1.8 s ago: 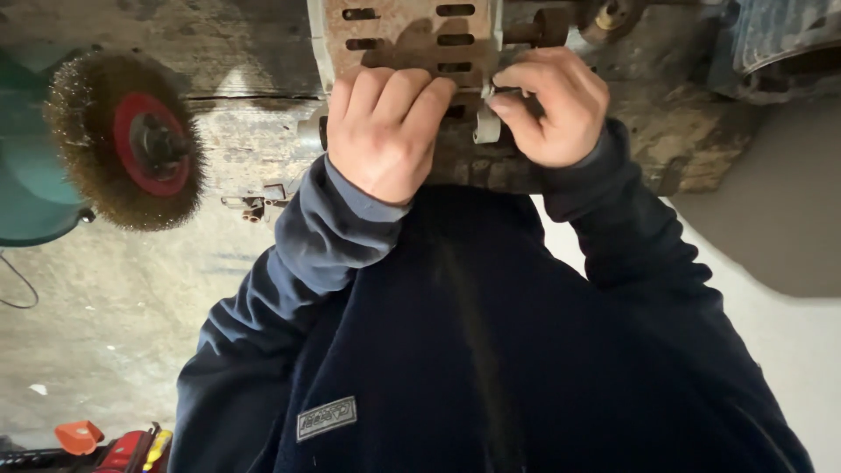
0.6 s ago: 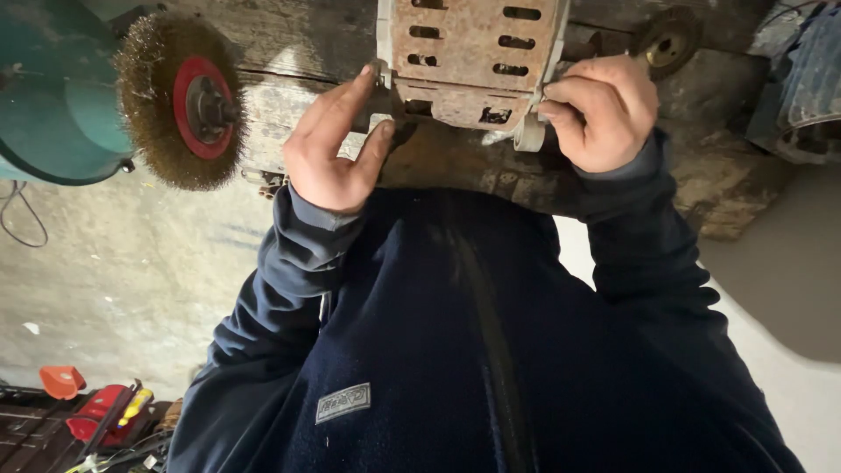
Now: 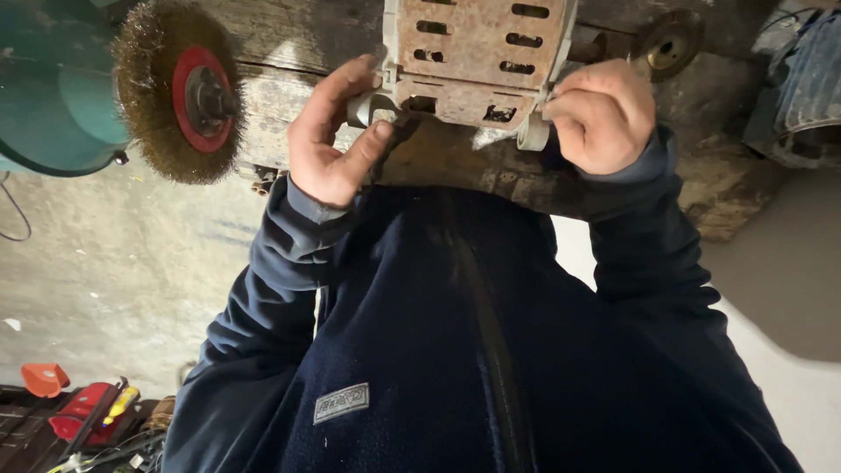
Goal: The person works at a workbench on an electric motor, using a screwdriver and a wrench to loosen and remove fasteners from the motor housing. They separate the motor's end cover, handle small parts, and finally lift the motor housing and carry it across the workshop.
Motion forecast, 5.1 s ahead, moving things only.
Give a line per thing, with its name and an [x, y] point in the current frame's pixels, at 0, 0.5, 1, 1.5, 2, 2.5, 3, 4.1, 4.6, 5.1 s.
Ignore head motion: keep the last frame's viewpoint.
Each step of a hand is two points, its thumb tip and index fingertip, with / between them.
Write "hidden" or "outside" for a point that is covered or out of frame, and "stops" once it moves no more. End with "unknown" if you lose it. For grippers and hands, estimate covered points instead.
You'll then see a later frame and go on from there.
left hand: [387, 128]/[364, 65] [387, 129]/[381, 74] [386, 129]/[383, 70] [387, 128]/[383, 71] [388, 129]/[384, 73] [388, 129]/[381, 73] [383, 134]/[373, 72] [383, 135]/[372, 85] stops
right hand: [546, 111]/[556, 101] [539, 109]/[565, 91] [538, 110]/[560, 86] [539, 112]/[563, 86] [537, 100]/[559, 82] [539, 105]/[558, 81] [558, 92]/[577, 87] [547, 106]/[564, 107] [544, 102]/[557, 114] [547, 104]/[563, 107]

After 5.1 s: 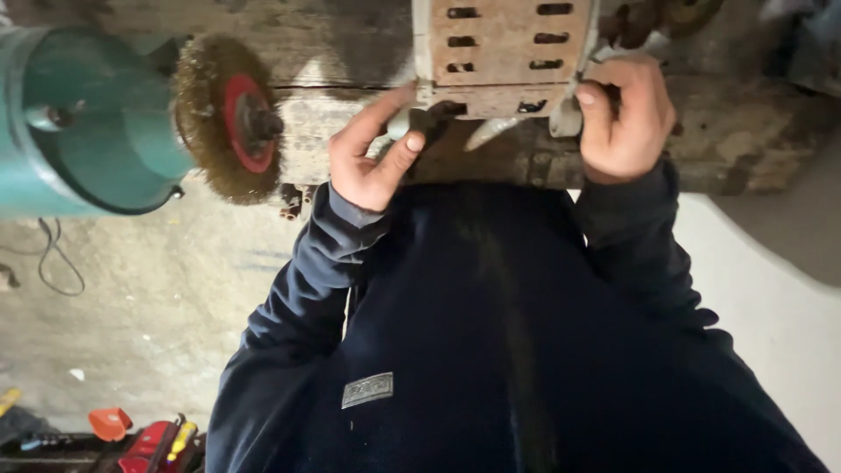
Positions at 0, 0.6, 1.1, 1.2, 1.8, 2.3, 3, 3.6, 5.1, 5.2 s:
small metal nut: [580, 84] [581, 80] [581, 78] [576, 81] [573, 79] [573, 72] [579, 65] [586, 56] stops
left hand: [420, 134]/[403, 86] [418, 127]/[404, 86] [419, 126]/[405, 84] [419, 124]/[407, 78] [418, 126]/[406, 77] [415, 125]/[409, 67] [417, 124]/[410, 66] [430, 127]/[409, 58] [516, 125]/[536, 58] [515, 120]/[536, 58]
right hand: [580, 76]/[596, 76] [583, 74]/[598, 92] [582, 72]/[599, 59] [579, 81]/[597, 62] [582, 66]/[590, 81] [564, 87]/[583, 55] [582, 61]/[599, 61] [578, 78]/[603, 55] [646, 53]/[670, 29] [639, 58]/[656, 48]

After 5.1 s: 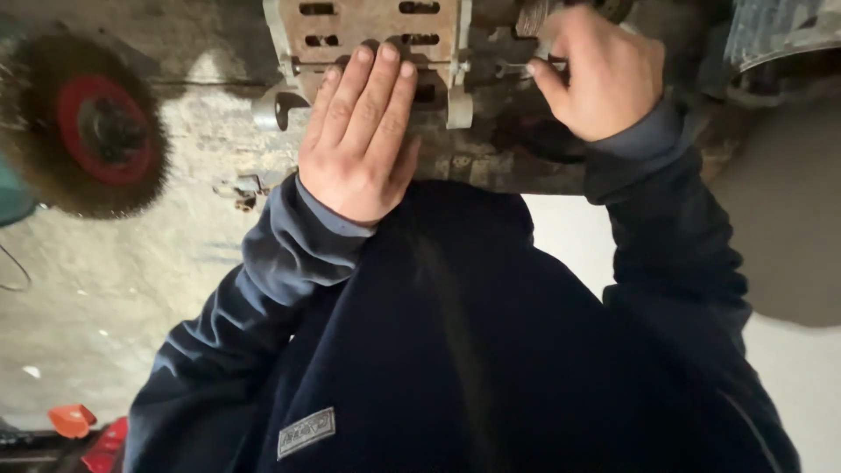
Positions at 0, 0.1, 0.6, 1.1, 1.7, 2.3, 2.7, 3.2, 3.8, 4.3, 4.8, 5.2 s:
small silver combination wrench: [528, 68] [528, 68] [547, 75] [582, 62] [562, 26] [494, 11] [521, 46] [476, 125] [475, 121] [482, 107] [492, 87] [508, 67]
small metal nut: [464, 67] [464, 67] [464, 67] [464, 67] [464, 67] [464, 67] [463, 65] [464, 65] [464, 56] [474, 55] stops
right hand: [544, 59]/[563, 36] [546, 62]/[561, 52] [536, 81]/[560, 60] [572, 85]/[557, 49] [546, 30]/[533, 27] outside/[499, 9] [491, 27]/[485, 41] [456, 142]/[470, 121] [450, 153]/[474, 127] [478, 115]/[472, 119] [482, 104]/[484, 95] [515, 64]/[531, 21]

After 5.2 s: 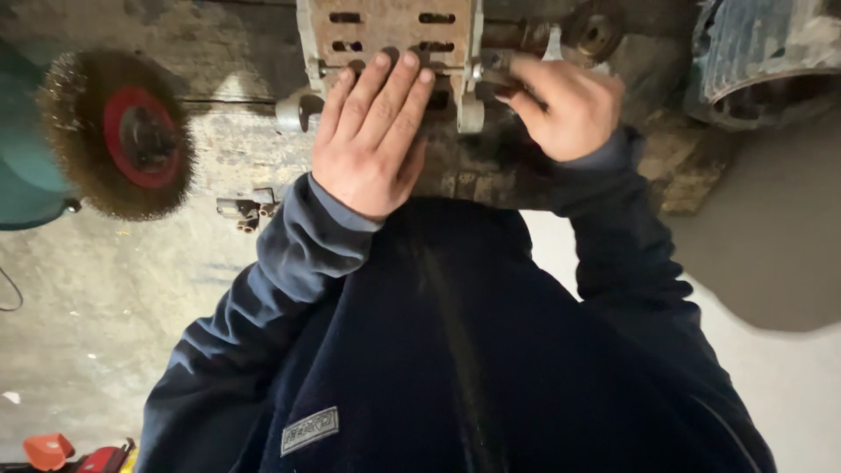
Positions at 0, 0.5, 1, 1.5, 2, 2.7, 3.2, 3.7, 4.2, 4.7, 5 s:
small silver combination wrench: [510, 83] [507, 87] [500, 101] [489, 121] [571, 116] [551, 130] [501, 32] [506, 31] [506, 101] [510, 104] [509, 79]
small metal nut: [477, 71] [477, 79] [476, 79] [477, 82] [477, 79] [477, 79] [477, 79] [479, 82] [483, 91] [488, 82] [485, 83]
left hand: [412, 135]/[425, 71] [408, 120]/[422, 65] [401, 98]/[423, 55] [408, 88]/[428, 63] [426, 131]/[431, 67] [432, 148]/[435, 76] [433, 142]/[434, 74] [429, 150]/[437, 73] [431, 133]/[440, 73] stops
right hand: [516, 81]/[531, 43] [513, 97]/[510, 81] [494, 114]/[507, 93] [485, 130]/[472, 109] [562, 114]/[560, 88] [561, 111]/[553, 122] outside/[509, 25] outside/[513, 11] [482, 130]/[471, 122] [489, 116]/[503, 81] [502, 78]/[507, 60]

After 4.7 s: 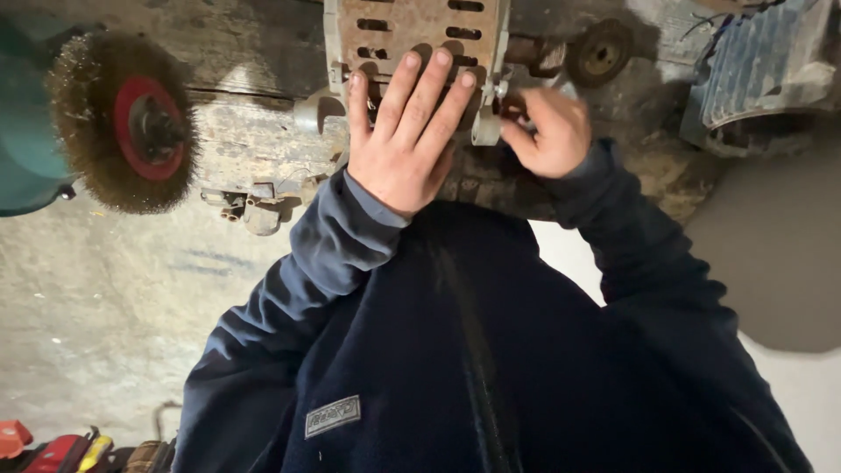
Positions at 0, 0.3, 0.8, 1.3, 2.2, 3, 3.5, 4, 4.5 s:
small silver combination wrench: [523, 113] [526, 89] [527, 102] [519, 113] [532, 117] [543, 106] [540, 105] [552, 97] [559, 69]
left hand: [442, 134]/[465, 75] [443, 134]/[463, 77] [438, 128]/[464, 72] [447, 129]/[467, 72] [334, 135]/[320, 81] [341, 137]/[317, 66] [344, 135]/[312, 59] [349, 137]/[321, 59] [349, 136]/[326, 60]
right hand: [502, 123]/[518, 90] [518, 87]/[526, 71] [509, 104]/[517, 91] [496, 112]/[501, 83] [499, 93]/[512, 78] [494, 79]/[516, 106] [495, 94]/[516, 74] [505, 95]/[524, 72] [507, 68]/[504, 106]

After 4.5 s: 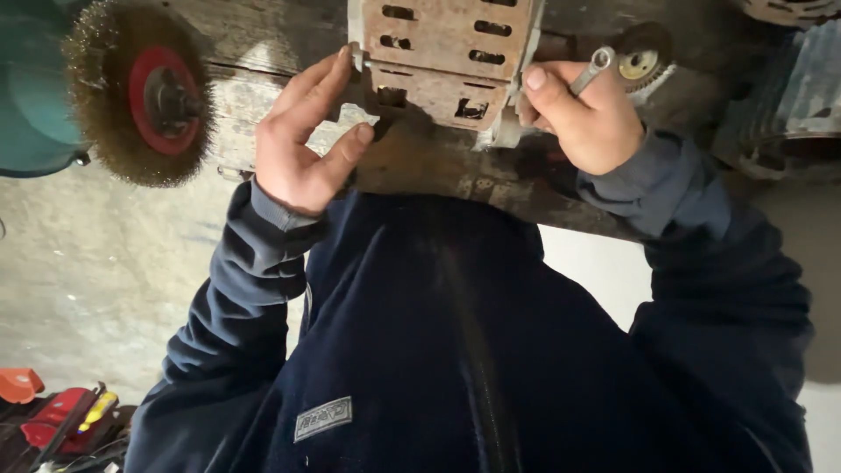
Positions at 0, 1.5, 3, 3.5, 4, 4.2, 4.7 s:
small silver combination wrench: [585, 79] [570, 102] [578, 88] [570, 109] [573, 99] [568, 103] [571, 80]
right hand: [530, 74]/[524, 113] [520, 90]/[540, 95] [532, 92]/[538, 81] [549, 101]/[570, 85] [528, 98]/[552, 86] [524, 106]/[551, 79] [524, 107]/[557, 77]

